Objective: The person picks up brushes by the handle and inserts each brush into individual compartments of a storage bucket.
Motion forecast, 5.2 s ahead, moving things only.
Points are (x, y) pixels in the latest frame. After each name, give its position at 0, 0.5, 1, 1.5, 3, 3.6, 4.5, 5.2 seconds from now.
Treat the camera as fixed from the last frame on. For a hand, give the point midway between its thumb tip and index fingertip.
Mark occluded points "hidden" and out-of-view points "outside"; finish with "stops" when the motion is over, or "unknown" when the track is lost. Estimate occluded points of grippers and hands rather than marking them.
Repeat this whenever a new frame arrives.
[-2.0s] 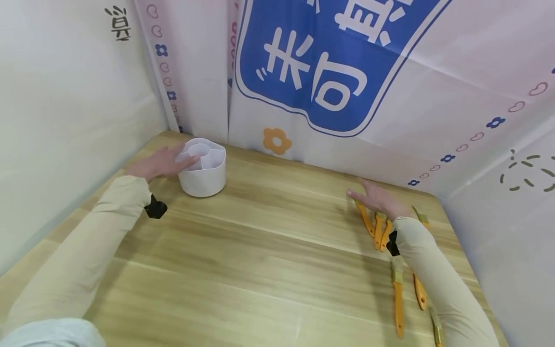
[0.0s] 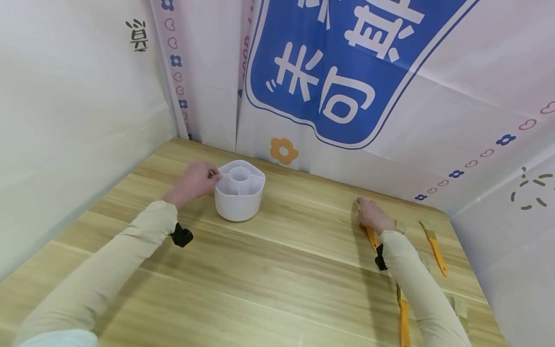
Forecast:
white compartmented storage bucket: (239, 191) (272, 212) (286, 227) stops
left hand: (213, 178) (248, 197) (264, 209) (266, 210) (268, 210) (277, 215) (274, 206) (274, 212)

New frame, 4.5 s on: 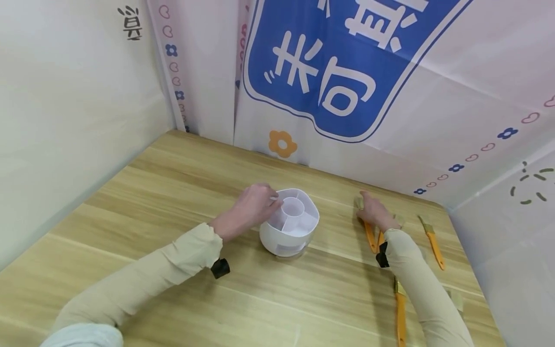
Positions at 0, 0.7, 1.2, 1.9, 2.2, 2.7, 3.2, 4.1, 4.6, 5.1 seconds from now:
orange-handled paintbrush: (368, 227) (368, 227) (370, 227) (367, 227) (365, 228) (363, 232) (362, 237) (358, 241) (355, 241) (351, 237)
right hand: (351, 201) (352, 201) (355, 201) (355, 203) (354, 204) (351, 206) (350, 209) (347, 212) (344, 212) (344, 208)

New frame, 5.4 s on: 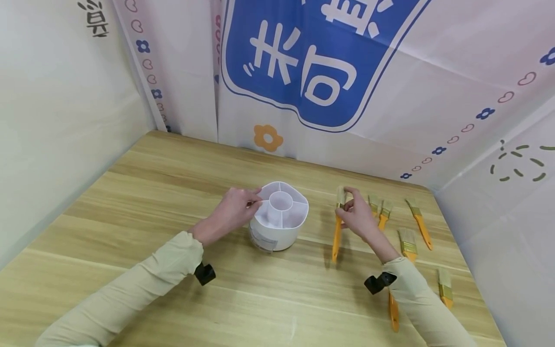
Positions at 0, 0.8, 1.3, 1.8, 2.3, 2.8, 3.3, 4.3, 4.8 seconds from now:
orange-handled paintbrush: (338, 225) (335, 218) (334, 214) (335, 212) (335, 209) (336, 206) (337, 205) (339, 200) (340, 199)
right hand: (332, 198) (336, 191) (337, 190) (339, 189) (340, 187) (343, 186) (345, 185) (348, 183) (349, 180)

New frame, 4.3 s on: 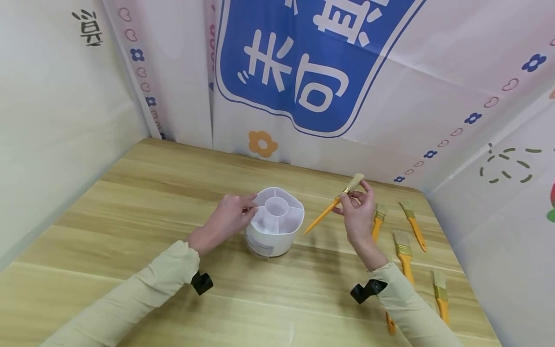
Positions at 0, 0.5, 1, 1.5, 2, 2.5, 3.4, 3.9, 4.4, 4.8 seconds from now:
orange-handled paintbrush: (334, 204) (335, 203) (333, 199) (329, 199) (316, 203) (301, 208) (282, 219) (281, 219) (280, 224) (282, 226)
right hand: (342, 187) (343, 184) (343, 183) (338, 183) (319, 189) (295, 200) (271, 217) (271, 216) (281, 214) (297, 209)

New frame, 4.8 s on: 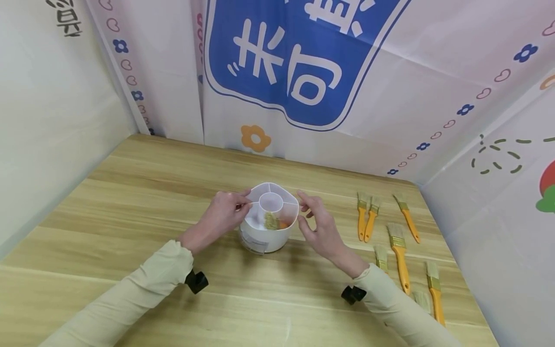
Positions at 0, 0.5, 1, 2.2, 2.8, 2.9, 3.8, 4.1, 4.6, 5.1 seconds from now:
orange-handled paintbrush: (362, 216) (362, 216) (362, 216) (360, 217) (358, 217) (356, 218) (353, 223) (354, 225) stops
right hand: (291, 206) (306, 202) (318, 203) (350, 202) (350, 202) (350, 203) (346, 208) (345, 204) stops

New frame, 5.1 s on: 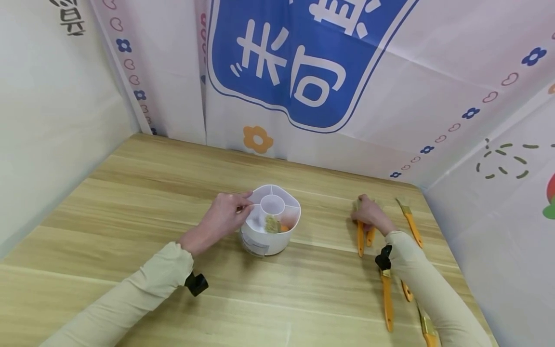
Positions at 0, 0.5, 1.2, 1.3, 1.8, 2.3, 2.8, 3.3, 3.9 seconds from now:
orange-handled paintbrush: (360, 227) (358, 225) (355, 223) (355, 223) (351, 223) (347, 221) (343, 221) (341, 218) (338, 215)
right hand: (349, 205) (348, 203) (349, 199) (349, 199) (347, 199) (345, 198) (342, 196) (340, 195) (338, 192)

